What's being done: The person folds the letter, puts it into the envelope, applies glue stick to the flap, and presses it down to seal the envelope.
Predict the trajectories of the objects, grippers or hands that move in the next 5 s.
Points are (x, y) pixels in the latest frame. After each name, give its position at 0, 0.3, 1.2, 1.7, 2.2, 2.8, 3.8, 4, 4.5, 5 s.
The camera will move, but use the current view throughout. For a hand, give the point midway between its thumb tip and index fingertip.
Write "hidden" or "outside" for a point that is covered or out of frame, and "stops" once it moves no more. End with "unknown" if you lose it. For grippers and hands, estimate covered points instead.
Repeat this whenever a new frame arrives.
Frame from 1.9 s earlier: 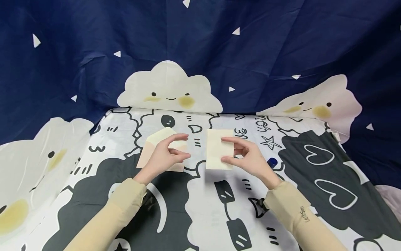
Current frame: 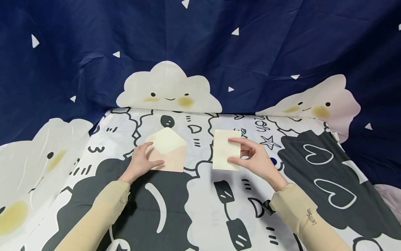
pink envelope with cream flap: (162, 152) (162, 152) (162, 152) (163, 152) (167, 152) (173, 150) (180, 146) (181, 145) (183, 144) (189, 142)
left hand: (162, 151) (163, 153) (164, 156) (163, 158) (165, 155) (168, 154) (175, 147) (178, 145) (185, 145) (191, 142)

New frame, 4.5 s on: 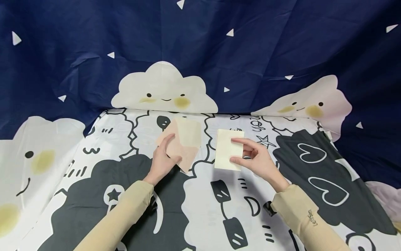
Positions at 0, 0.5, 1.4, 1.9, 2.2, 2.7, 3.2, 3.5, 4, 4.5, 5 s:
folded cream letter: (229, 150) (228, 150) (223, 146) (224, 144) (224, 144) (224, 142) (223, 141) (224, 140) (226, 135) (227, 132) (226, 131)
pink envelope with cream flap: (180, 144) (186, 142) (192, 139) (194, 140) (194, 140) (194, 141) (195, 141) (196, 144) stops
left hand: (182, 145) (187, 142) (191, 142) (194, 143) (194, 142) (193, 142) (194, 142) (194, 143) (196, 145) stops
right hand: (236, 150) (235, 150) (230, 146) (231, 145) (232, 144) (231, 142) (231, 142) (231, 140) (233, 136) (234, 133) (232, 135)

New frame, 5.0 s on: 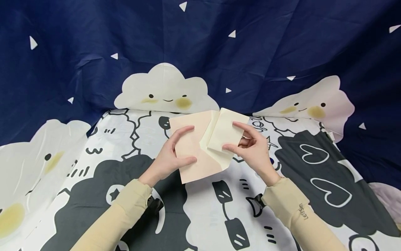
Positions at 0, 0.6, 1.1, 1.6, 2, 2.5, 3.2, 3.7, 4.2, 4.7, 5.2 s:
folded cream letter: (228, 132) (227, 132) (226, 133) (225, 133) (226, 133) (224, 134) (223, 136) stops
right hand: (234, 136) (233, 137) (231, 137) (228, 136) (228, 136) (226, 136) (226, 139) (225, 140) stops

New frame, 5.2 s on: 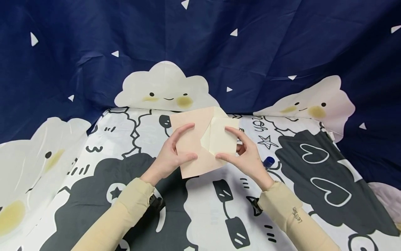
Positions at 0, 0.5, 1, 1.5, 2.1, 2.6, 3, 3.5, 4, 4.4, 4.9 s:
folded cream letter: (224, 137) (223, 139) (219, 140) (217, 140) (217, 140) (216, 142) (215, 142) (214, 143) stops

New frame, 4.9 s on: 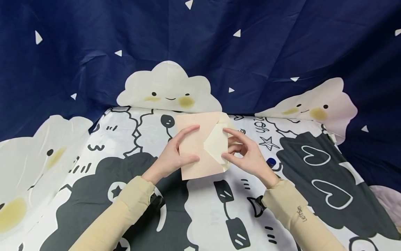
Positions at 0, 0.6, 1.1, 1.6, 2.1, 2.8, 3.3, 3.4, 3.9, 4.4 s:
right hand: (228, 143) (226, 144) (227, 141) (227, 142) (226, 143) (225, 143) (225, 143) (225, 143) (222, 144) (220, 145)

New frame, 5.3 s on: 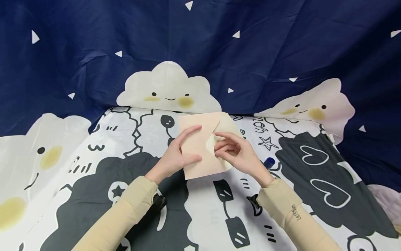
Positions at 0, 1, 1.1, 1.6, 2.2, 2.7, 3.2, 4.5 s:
folded cream letter: (209, 144) (208, 145) (208, 145) (208, 145) (208, 145) (204, 139) (201, 131) hidden
pink envelope with cream flap: (206, 144) (206, 145) (206, 145) (206, 145) (206, 145) (203, 140) (200, 133) (206, 131)
left hand: (206, 142) (207, 143) (206, 142) (207, 143) (207, 143) (202, 138) (198, 132) (195, 132)
right hand: (220, 144) (218, 146) (217, 146) (216, 146) (216, 146) (220, 142) (226, 137) (227, 137)

